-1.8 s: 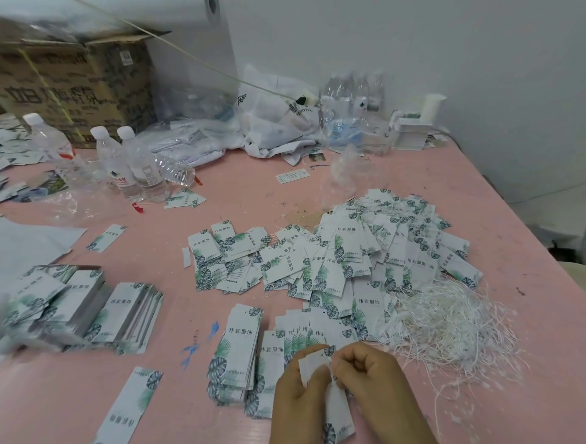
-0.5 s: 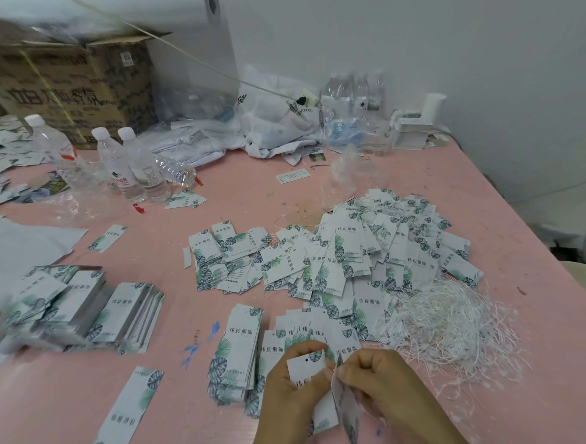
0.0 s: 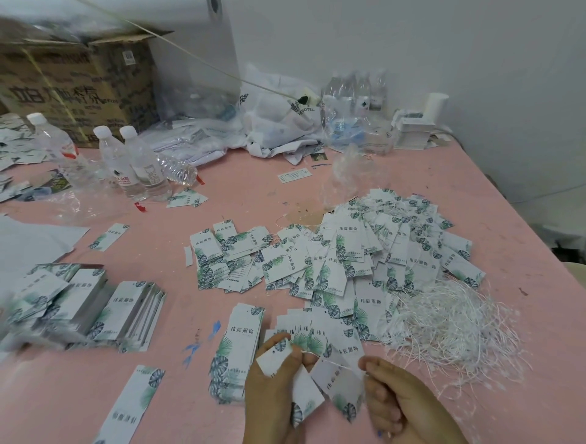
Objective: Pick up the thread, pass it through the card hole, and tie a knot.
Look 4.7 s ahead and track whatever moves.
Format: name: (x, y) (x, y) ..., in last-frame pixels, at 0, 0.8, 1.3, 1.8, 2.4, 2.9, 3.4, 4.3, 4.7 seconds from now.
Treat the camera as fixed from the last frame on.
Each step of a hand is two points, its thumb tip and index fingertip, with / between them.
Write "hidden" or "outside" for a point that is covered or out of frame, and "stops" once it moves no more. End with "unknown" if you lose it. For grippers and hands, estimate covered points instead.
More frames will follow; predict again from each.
white leaf-print tag card: (339, 385) (346, 368) (349, 370) (346, 368) (353, 371) (354, 399) (354, 399) (355, 398) (355, 410)
white leaf-print tag card: (295, 385) (307, 389) (316, 395) (321, 400) (329, 403) (316, 381) (328, 405) (322, 402) (318, 402)
white tag string: (334, 363) (364, 362) (364, 364) (354, 367) (344, 360) (361, 365) (337, 363) (338, 361) (330, 359)
left hand: (304, 353)/(290, 335) (322, 378)/(314, 362) (321, 378)/(316, 355) (326, 365)/(329, 346) (345, 366)/(339, 374) (335, 362)/(342, 370) (331, 362)/(337, 372) (299, 343)/(325, 363) (319, 359)/(320, 350)
right hand: (362, 369)/(353, 370) (336, 378)/(348, 350) (332, 386)/(348, 348) (339, 393)/(343, 349) (345, 400)/(343, 346) (335, 364)/(336, 343) (334, 372)/(328, 359) (343, 363)/(343, 374) (340, 371)/(342, 383)

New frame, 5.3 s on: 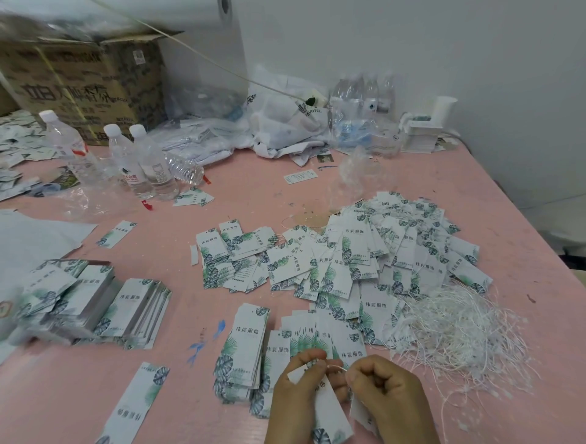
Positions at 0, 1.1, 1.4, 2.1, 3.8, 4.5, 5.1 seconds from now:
white leaf-print tag card: (362, 414) (348, 414) (354, 408) (349, 411) (363, 405) (367, 405) (368, 409)
white leaf-print tag card: (326, 405) (327, 405) (325, 401) (324, 378) (328, 396) (340, 411) (346, 412)
white tag string: (337, 368) (333, 370) (339, 364) (335, 362) (300, 358) (351, 366) (351, 362)
left hand: (326, 368)/(326, 360) (333, 379)/(337, 370) (319, 387)/(320, 370) (340, 388)/(341, 370) (274, 344)/(284, 348) (346, 375)/(350, 358) (384, 382)/(390, 368)
right hand: (346, 380)/(347, 394) (339, 382)/(331, 377) (341, 371)/(338, 370) (331, 370)/(331, 360) (372, 411)/(369, 408) (358, 367)/(353, 354) (353, 368)/(349, 354)

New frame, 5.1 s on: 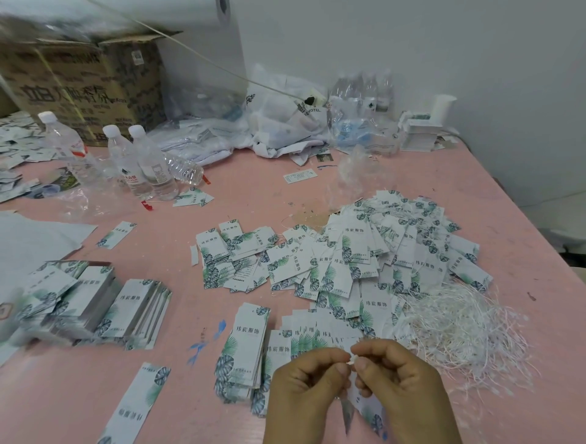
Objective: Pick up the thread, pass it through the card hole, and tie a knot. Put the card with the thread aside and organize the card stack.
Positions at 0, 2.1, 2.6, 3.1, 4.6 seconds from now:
white leaf-print tag card: (369, 407) (338, 399) (363, 334) (379, 289) (367, 244)
white tag string: (352, 361) (313, 348) (361, 365) (397, 377) hidden
left hand: (385, 381)/(390, 367) (317, 350)/(310, 339) unknown
right hand: (354, 367)/(349, 353) (329, 406)/(319, 381) unknown

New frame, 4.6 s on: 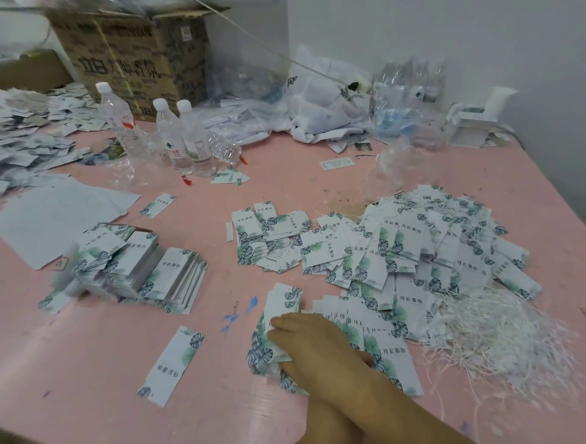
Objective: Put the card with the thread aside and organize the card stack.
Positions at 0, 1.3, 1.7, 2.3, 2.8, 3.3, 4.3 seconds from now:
white leaf-print tag card: hidden hidden (346, 369) (358, 386) (349, 347) (359, 342) (361, 357)
white leaf-print tag card: (396, 362) (395, 360) (388, 354) (374, 353) (376, 336) (370, 342) hidden
white tag string: hidden hidden hidden hidden hidden (454, 353) (455, 301)

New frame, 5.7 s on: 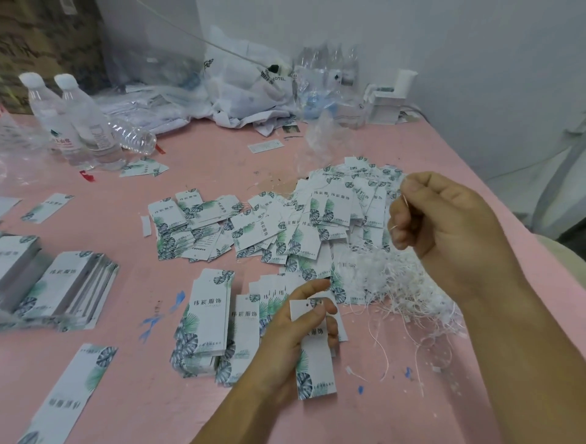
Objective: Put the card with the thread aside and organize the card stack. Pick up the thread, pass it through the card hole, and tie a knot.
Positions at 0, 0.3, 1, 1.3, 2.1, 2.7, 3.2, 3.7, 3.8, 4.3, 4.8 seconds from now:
white leaf-print tag card: (314, 349) (317, 352) (324, 357) (317, 354) (311, 348) (309, 350) (311, 352) (320, 338) (321, 337) (326, 341) (331, 336)
white tag string: (403, 203) (442, 170) (480, 152) (355, 285) (322, 305) (326, 311) (324, 306) (346, 304) (345, 303) (344, 302) (329, 299)
left hand: (333, 309)/(330, 283) (338, 315)/(332, 281) (348, 330)/(340, 301) (332, 308)/(328, 304) (323, 300)/(317, 307) (324, 306)/(316, 312) (324, 307)/(319, 309) (315, 303)/(319, 294) (316, 303)/(314, 288) (315, 306)/(315, 290) (320, 306)/(308, 290)
right hand: (402, 185)/(400, 193) (437, 150)/(435, 161) (467, 114)/(477, 138) (349, 266)/(354, 280) (330, 314)/(331, 321) (332, 316)/(333, 312) (322, 308)/(314, 298) (329, 300)/(325, 301) (326, 300)/(324, 301) (328, 300)/(329, 296) (325, 303)/(324, 304)

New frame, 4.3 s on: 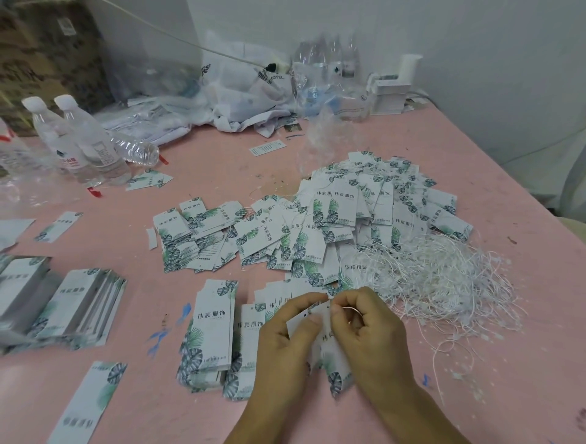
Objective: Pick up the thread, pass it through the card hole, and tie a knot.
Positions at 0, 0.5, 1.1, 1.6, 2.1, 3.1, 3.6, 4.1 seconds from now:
white leaf-print tag card: (333, 352) (338, 348) (340, 344) (334, 353) hidden hidden (337, 336) (343, 344)
white leaf-print tag card: (299, 325) (297, 325) (289, 320) (292, 322) (312, 340) (320, 338) (316, 344) (320, 354)
white tag string: (351, 310) (334, 307) (343, 304) (325, 315) (320, 315) (359, 326) (329, 305) (346, 312)
left hand: (320, 316)/(320, 298) (326, 315)/(313, 298) (315, 303)/(308, 298) (318, 309)/(316, 298) (292, 307)/(318, 313) (319, 311)/(320, 315) (279, 293)/(282, 296) (310, 298)/(308, 307)
right hand: (334, 309)/(334, 304) (331, 313)/(329, 313) (359, 283)/(346, 289) (322, 321)/(321, 315) (318, 321)/(318, 323) (324, 317)/(320, 314) (371, 296)/(362, 290) (371, 304)/(363, 292)

